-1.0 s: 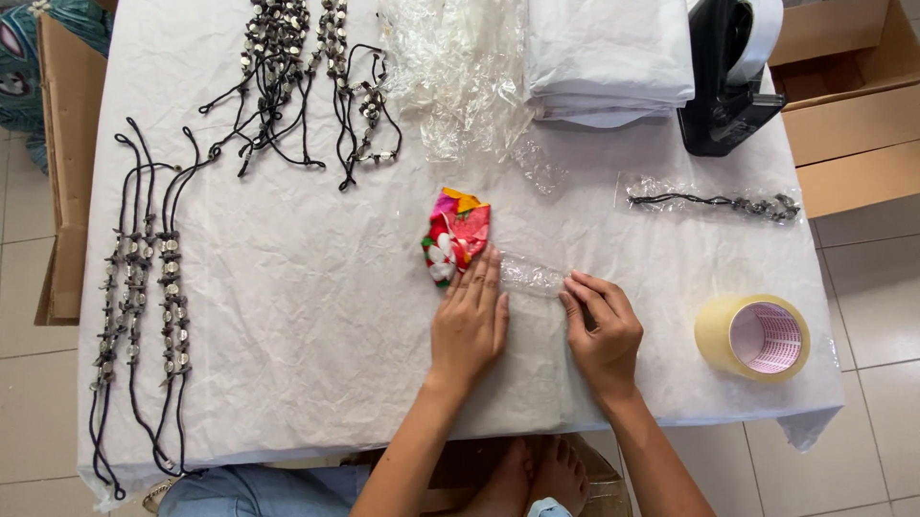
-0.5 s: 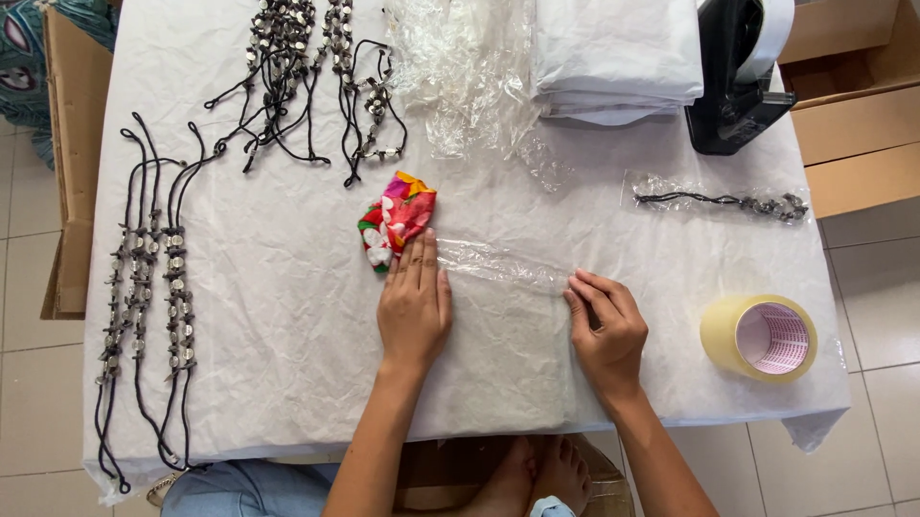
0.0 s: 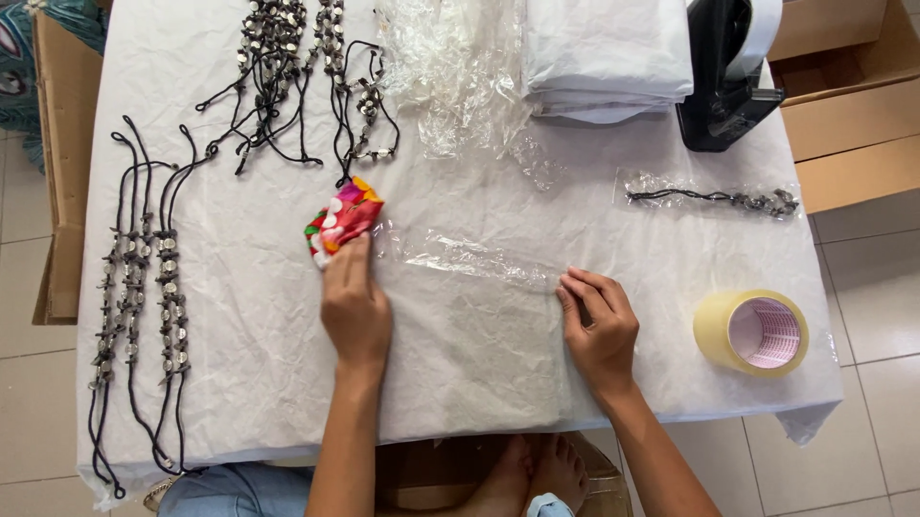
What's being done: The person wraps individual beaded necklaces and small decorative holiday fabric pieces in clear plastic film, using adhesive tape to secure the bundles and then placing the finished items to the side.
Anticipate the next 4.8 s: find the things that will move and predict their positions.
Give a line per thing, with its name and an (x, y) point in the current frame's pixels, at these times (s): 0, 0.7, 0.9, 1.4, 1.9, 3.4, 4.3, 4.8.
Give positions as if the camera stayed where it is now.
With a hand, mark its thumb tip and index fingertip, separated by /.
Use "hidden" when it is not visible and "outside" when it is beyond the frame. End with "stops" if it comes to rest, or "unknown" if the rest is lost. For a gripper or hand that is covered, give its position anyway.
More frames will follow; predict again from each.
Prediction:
red floral fabric piece: (342, 221) (558, 260) (560, 261) (552, 257) (517, 247) (426, 216) (416, 298) (417, 330)
clear plastic sleeve: (471, 258) (495, 258) (496, 257) (488, 254) (480, 250) (473, 250) (548, 247) (501, 244)
left hand: (364, 272)/(365, 236) (592, 315)/(601, 295) (593, 316)/(584, 264) (570, 313)/(556, 262) (518, 294)/(505, 252) (458, 249)/(440, 207) (349, 278)/(375, 250) (370, 335)/(392, 303)
right hand: (558, 285)/(563, 279) (580, 290)/(580, 281) (583, 297)/(584, 277) (574, 295)/(573, 288) (565, 283)/(573, 291) (565, 284)/(571, 290) (517, 288)/(511, 298) (424, 365)/(408, 344)

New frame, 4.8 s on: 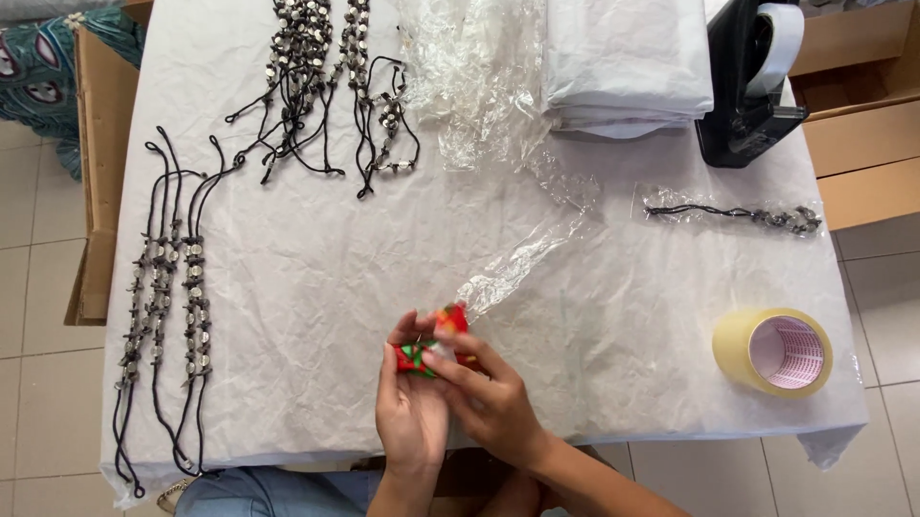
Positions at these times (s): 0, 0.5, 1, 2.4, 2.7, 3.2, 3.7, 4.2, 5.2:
red floral fabric piece: (434, 345) (487, 295) (501, 283) (491, 276) (444, 321) (458, 299) (478, 279) (518, 264) (575, 235)
clear plastic sleeve: (520, 261) (528, 254) (510, 248) (488, 292) (492, 274) (490, 285) (482, 306) (482, 306) (480, 298)
left hand: (387, 349)/(410, 316) (469, 353)/(468, 310) (460, 370)/(464, 328) (481, 358)/(459, 353) (460, 352)/(461, 344) (448, 364)/(449, 361) (407, 383)/(425, 363) (401, 385)/(417, 372) (398, 395)/(415, 361)
right hand: (441, 380)/(426, 359) (464, 338)/(459, 290) (475, 321)/(484, 272) (499, 276)/(492, 263) (458, 331)/(450, 323) (478, 307)/(466, 298) (491, 288)/(489, 277) (528, 265)/(525, 255) (600, 226)/(592, 217)

